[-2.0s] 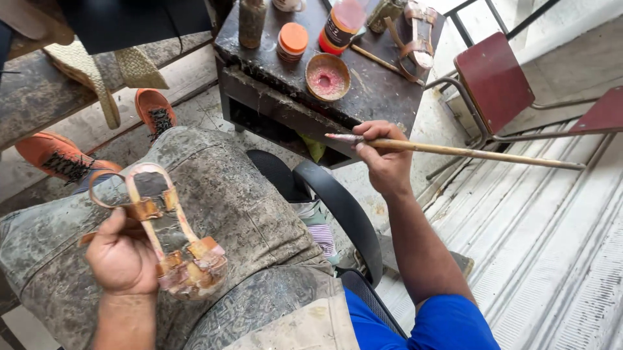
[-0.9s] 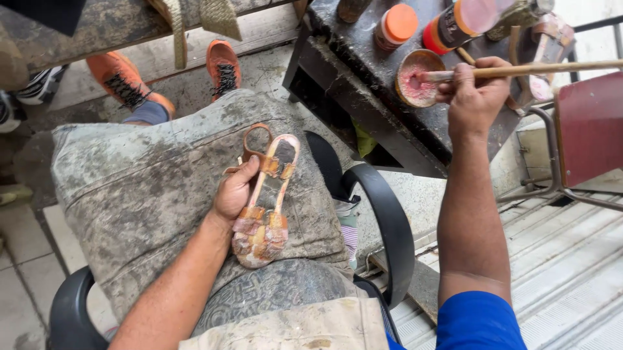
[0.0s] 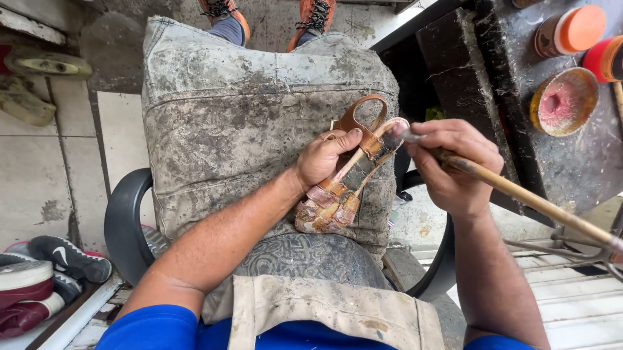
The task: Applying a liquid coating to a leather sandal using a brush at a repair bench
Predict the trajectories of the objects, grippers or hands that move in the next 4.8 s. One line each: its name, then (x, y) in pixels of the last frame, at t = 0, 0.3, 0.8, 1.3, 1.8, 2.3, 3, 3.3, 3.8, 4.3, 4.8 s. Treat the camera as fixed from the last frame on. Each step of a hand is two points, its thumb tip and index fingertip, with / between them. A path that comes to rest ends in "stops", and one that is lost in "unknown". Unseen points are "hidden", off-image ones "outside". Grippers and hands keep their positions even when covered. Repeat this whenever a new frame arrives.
left hand: (366, 134)/(354, 158) (368, 132)/(352, 155) (362, 136)/(349, 156) (368, 135)/(354, 160) (364, 135)/(354, 160) (360, 139)/(347, 161) (356, 134)/(349, 158) (346, 132)/(365, 146) (356, 143)/(365, 167) (344, 157)/(363, 155) (339, 174)/(359, 150)
right hand: (404, 144)/(420, 142) (414, 135)/(428, 137) (395, 143)/(411, 144) (419, 135)/(434, 136) (428, 123)/(444, 122) (387, 142)/(404, 139) (442, 157)/(463, 156) (408, 181)/(428, 182) (385, 174)/(398, 178) (381, 178)/(397, 179) (396, 162)/(413, 167)

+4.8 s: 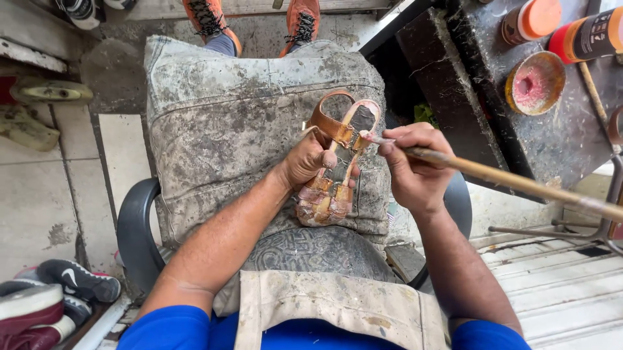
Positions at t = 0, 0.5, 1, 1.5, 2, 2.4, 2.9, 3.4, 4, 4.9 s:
left hand: (335, 164)/(352, 141) (340, 169)/(354, 136) (341, 175)/(350, 131) (316, 111)/(361, 137) (323, 110)/(363, 134) (331, 112)/(356, 128) (337, 111)/(353, 130) (337, 117)/(351, 131) stops
right hand: (385, 143)/(402, 146) (395, 124)/(414, 128) (374, 139)/(391, 145) (615, 119)/(616, 108) (563, 81)/(570, 77) (593, 88)/(594, 100) (381, 152)/(396, 141) (355, 158)/(369, 157) (369, 121)/(382, 124) (377, 101)/(391, 98)

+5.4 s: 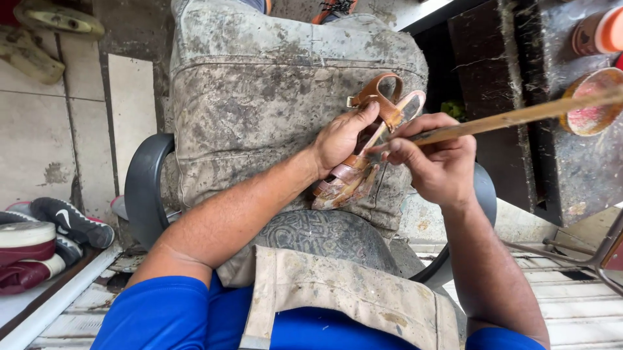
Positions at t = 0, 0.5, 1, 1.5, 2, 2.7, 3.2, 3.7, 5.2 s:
left hand: (382, 104)/(393, 116) (382, 107)/(393, 127) (375, 105)/(387, 123) (376, 100)/(387, 117) (320, 130)/(318, 128) (328, 166)/(355, 136) (331, 172)/(356, 146) stops
right hand: (389, 143)/(401, 137) (399, 129)/(411, 138) (430, 94)/(449, 95) (365, 181)/(375, 169) outside outside (389, 193)/(406, 183) (389, 162)/(405, 157) (398, 130)/(416, 123)

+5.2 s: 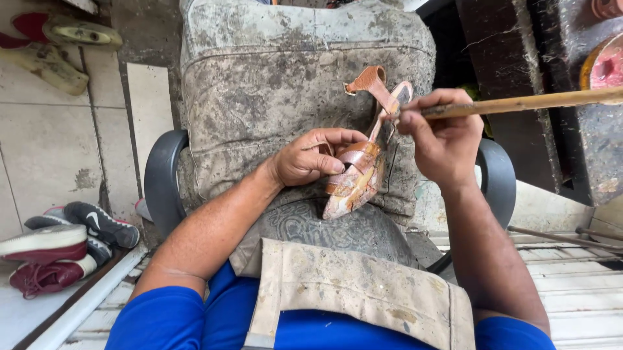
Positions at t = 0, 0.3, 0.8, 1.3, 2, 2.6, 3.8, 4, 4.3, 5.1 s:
left hand: (339, 169)/(360, 142) (338, 170)/(359, 144) (342, 169)/(365, 140) (345, 170)/(365, 142) (342, 167)/(364, 139) (334, 169)/(358, 143) (296, 212)/(326, 153) (295, 218)/(328, 163) (294, 214)/(323, 160) (301, 213)/(330, 158)
right hand: (400, 118)/(418, 109) (393, 121)/(409, 109) (368, 177)/(392, 168) (360, 179)/(380, 173) (392, 137)/(413, 130) (410, 152)/(428, 140) outside (524, 183)/(515, 170) (339, 221)/(352, 207) (323, 247)/(334, 235)

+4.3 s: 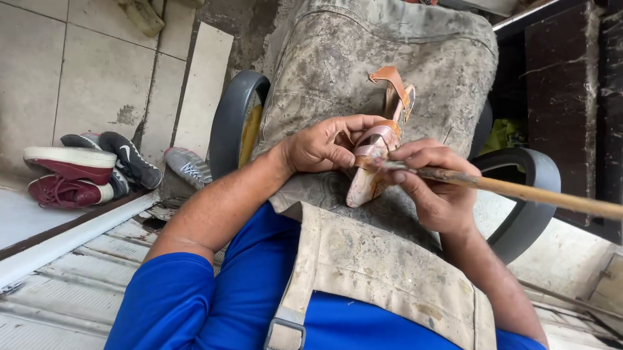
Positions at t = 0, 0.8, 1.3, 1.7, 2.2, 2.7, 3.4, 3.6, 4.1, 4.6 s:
left hand: (352, 161)/(388, 122) (357, 163)/(393, 123) (355, 163)/(389, 126) (359, 162)/(392, 124) (360, 159)/(391, 122) (352, 190)/(393, 120) (383, 149)/(399, 90) (391, 142)/(410, 80) (403, 149)/(429, 88) (396, 77)/(402, 47)
right hand: (397, 172)/(413, 162) (383, 186)/(397, 176) (399, 159)/(420, 154) (387, 177)/(408, 171) (380, 180)/(398, 171) (385, 178)/(406, 169) (394, 205)/(406, 212) (412, 207)/(417, 218) (480, 227)/(485, 227) outside

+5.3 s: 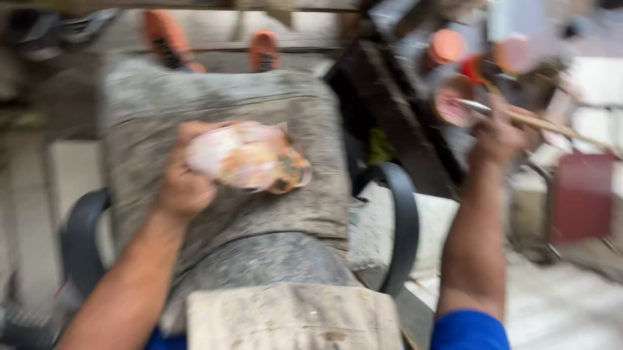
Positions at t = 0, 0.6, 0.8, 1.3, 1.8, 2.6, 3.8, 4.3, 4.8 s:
left hand: (216, 167)/(216, 138) (243, 165)/(251, 152) (237, 160)/(253, 150) (247, 172)/(260, 175) (242, 155)/(266, 162) (266, 194)/(273, 166) (201, 189)/(208, 167) (214, 192)/(218, 170) (228, 177)/(237, 146)
right hand: (494, 103)/(503, 114) (268, 166)/(285, 150) (275, 160)/(294, 155) (250, 214)/(265, 211) (258, 191)/(275, 183) (296, 151)/(313, 147) (274, 169)/(289, 171) (270, 169)/(285, 162) (355, 128)/(363, 131)

